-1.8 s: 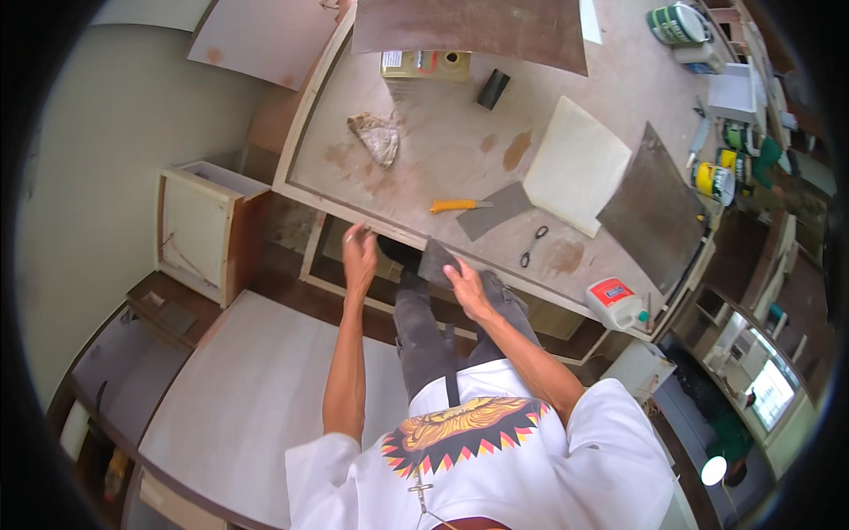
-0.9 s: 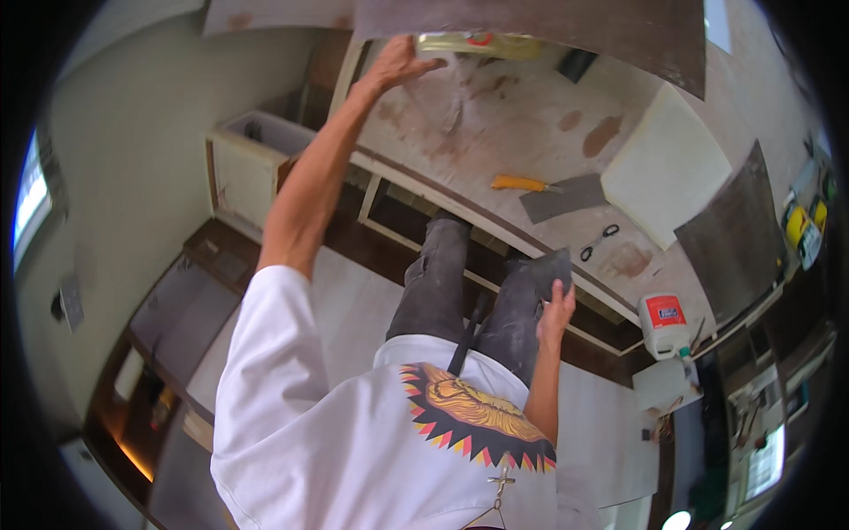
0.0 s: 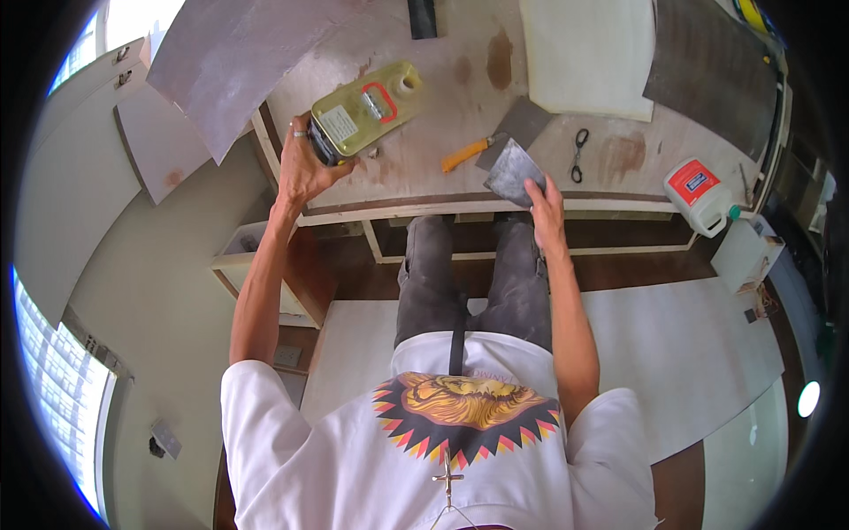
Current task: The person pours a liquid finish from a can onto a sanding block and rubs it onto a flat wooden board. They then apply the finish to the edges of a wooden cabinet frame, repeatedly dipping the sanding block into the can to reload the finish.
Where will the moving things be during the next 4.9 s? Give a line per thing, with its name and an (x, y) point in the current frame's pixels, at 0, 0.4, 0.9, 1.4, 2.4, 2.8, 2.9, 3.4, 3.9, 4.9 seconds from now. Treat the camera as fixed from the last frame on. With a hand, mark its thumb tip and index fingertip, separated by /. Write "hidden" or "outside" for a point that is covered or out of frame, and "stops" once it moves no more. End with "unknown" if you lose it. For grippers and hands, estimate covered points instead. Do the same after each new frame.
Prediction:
black and gold adhesive can: (363, 113) (444, 212) (463, 257) (464, 270) (441, 275) (439, 274) (439, 274) (438, 273) (432, 273) (427, 274)
dark flat spreader card: (515, 174) (493, 172) (468, 193) (452, 195) (442, 201) (440, 202) (439, 202) (438, 200) (435, 202) (432, 206)
left hand: (354, 158)/(319, 115) (388, 232)/(368, 177) (396, 266)/(377, 208) (399, 275)/(374, 214) (386, 277)/(361, 217) unknown
right hand: (527, 180)/(524, 169) (502, 168)/(497, 152) (476, 184)/(463, 169) (460, 189)/(450, 170) (447, 194)/(437, 178) (445, 196)/(433, 180) (445, 196)/(433, 180) (443, 194)/(432, 178) (440, 196)/(428, 180) (439, 199)/(423, 183)

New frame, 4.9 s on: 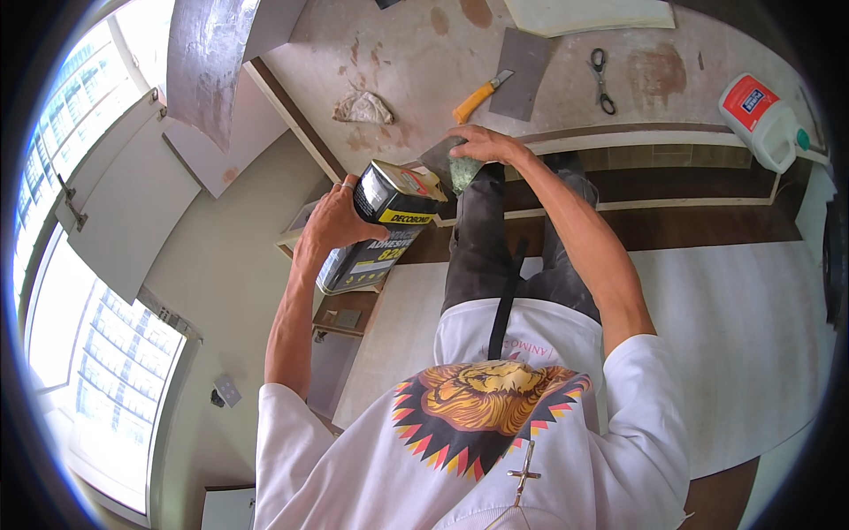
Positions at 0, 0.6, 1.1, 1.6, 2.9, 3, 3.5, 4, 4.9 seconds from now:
black and gold adhesive can: (383, 220) (379, 226) (379, 226) (382, 225) (411, 138) (414, 133) (421, 115) (408, 28) (428, 26)
dark flat spreader card: (450, 163) (443, 167) (443, 167) (442, 159) (488, 99) (493, 93) (494, 75) (524, 122) (411, 245)
left hand: (383, 236)/(355, 181) (377, 242)/(354, 190) (378, 242)/(353, 189) (380, 241)/(354, 189) (377, 181)/(359, 127) (379, 175)/(361, 120) (388, 157)/(360, 105) (405, 88)/(350, 73) (338, 277)/(333, 272)
right hand: (453, 155)/(440, 142) (448, 159)/(434, 146) (445, 159)/(432, 147) (443, 152)/(430, 141) (486, 88)/(474, 78) (492, 82)/(479, 71) (493, 59)/(485, 52) (524, 112)/(515, 104) (410, 242)/(410, 235)

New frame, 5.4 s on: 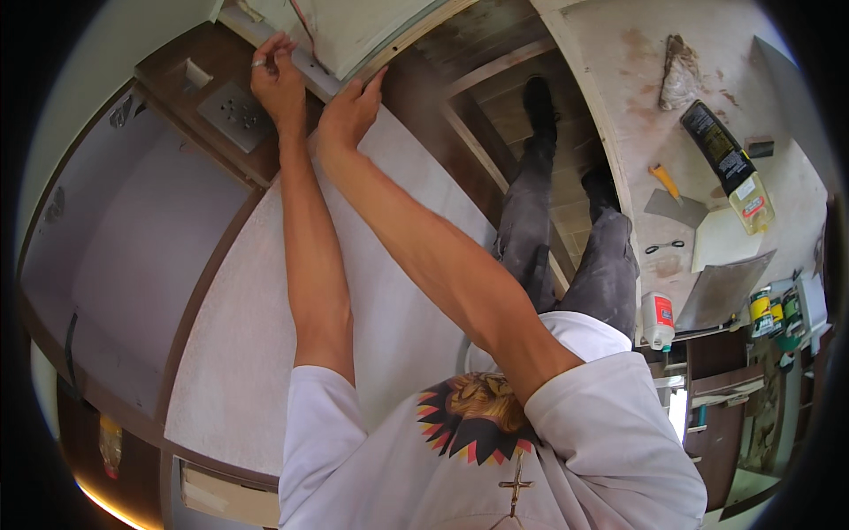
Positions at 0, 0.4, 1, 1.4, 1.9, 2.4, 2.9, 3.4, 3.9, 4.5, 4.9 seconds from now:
dark flat spreader card: (418, 93) (401, 79) (378, 87) (415, 82) (413, 62) (408, 64) (418, 47) (414, 51) (404, 65) (396, 105) (401, 84)
left hand: (282, 48)/(283, 32) (315, 49)/(322, 38) (296, 43)/(299, 36) (283, 40)/(283, 32) (270, 46)/(272, 37) (259, 51)/(262, 41) (252, 48)/(253, 41) (257, 48)/(261, 39) (262, 49)/(265, 39) stops
right hand: (360, 80)/(384, 66) (407, 93)/(411, 79) (383, 98)/(387, 77) (421, 93)/(426, 78) (416, 78)/(419, 67) (414, 80)/(414, 69) (420, 58)/(419, 46) (418, 60)/(416, 50) (410, 78)/(407, 62) (417, 123)/(407, 110) (410, 96)/(407, 84)

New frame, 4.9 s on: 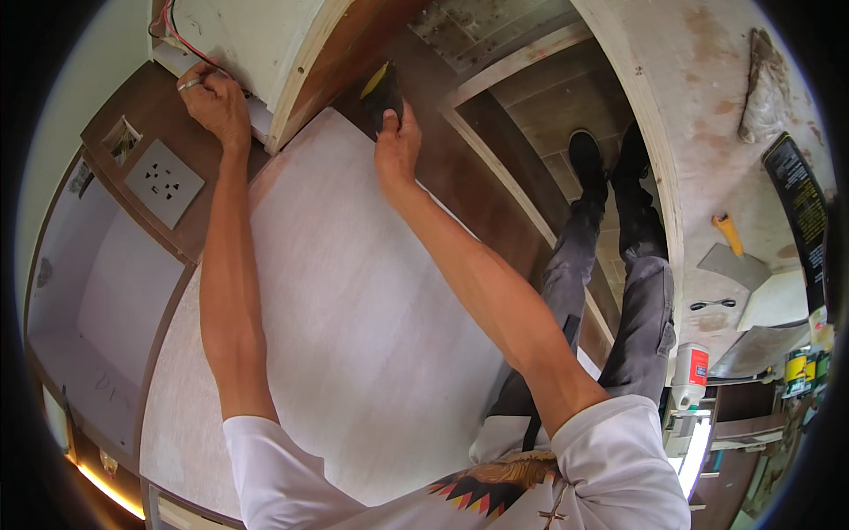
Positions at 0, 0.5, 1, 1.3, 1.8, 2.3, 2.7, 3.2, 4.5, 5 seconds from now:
dark flat spreader card: (381, 95) (372, 74) (381, 66) (381, 73) (344, 92) (372, 80) (356, 93) (320, 128) (321, 143) (294, 156)
right hand: (392, 111)/(391, 94) (376, 92)/(382, 71) (381, 85)/(386, 70) (389, 90)/(392, 73) (340, 117)/(352, 88) (377, 90)/(385, 74) (362, 105)/(367, 84) (322, 149)/(327, 122) (327, 169)/(329, 143) (297, 177)/(302, 149)

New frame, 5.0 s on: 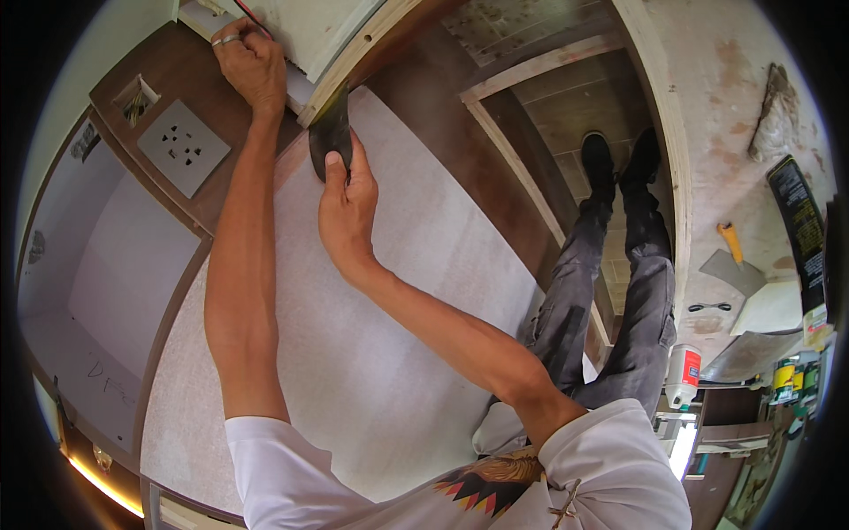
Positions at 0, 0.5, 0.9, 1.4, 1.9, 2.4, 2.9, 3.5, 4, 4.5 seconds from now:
dark flat spreader card: (330, 132) (370, 97) (376, 89) (327, 134) (396, 100) (371, 103) (372, 88) (382, 88) (387, 84) (389, 73)
left hand: (246, 38)/(250, 24) (246, 37)/(250, 24) (245, 40)/(250, 26) (243, 38)/(247, 27) (237, 42)/(241, 32) (234, 39)/(237, 32) stops
right hand: (334, 154)/(337, 127) (386, 116)/(389, 89) (380, 106)/(385, 83) (356, 157)/(354, 131) (415, 103)/(416, 91) (390, 101)/(388, 99) (385, 76)/(384, 74) (400, 82)/(398, 76) (408, 77)/(407, 70) (407, 61)/(410, 52)

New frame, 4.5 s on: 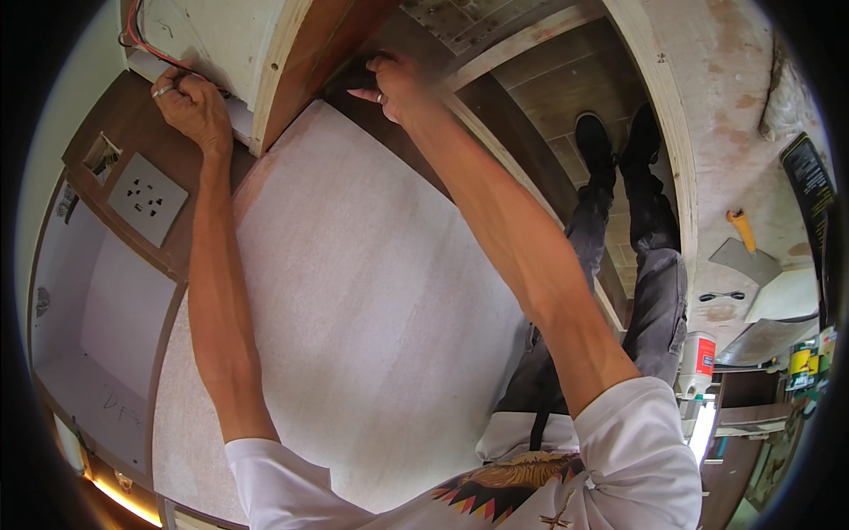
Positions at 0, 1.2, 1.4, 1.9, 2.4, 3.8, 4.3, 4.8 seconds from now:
dark flat spreader card: (350, 77) (353, 72) (367, 60) (397, 26) outside outside (398, 26) (330, 94)
left hand: (179, 79)/(183, 68) (183, 76)/(191, 61) (183, 79)/(192, 63) (189, 79)/(195, 64) (191, 78)/(197, 62) (195, 84)/(201, 67) (197, 79)/(201, 63) (196, 75)/(201, 59)
right hand: (366, 62)/(371, 51) (364, 60)/(370, 59) (381, 48)/(384, 49) (419, 17)/(419, 17) outside outside (392, 45)/(398, 18) (329, 110)/(341, 83)

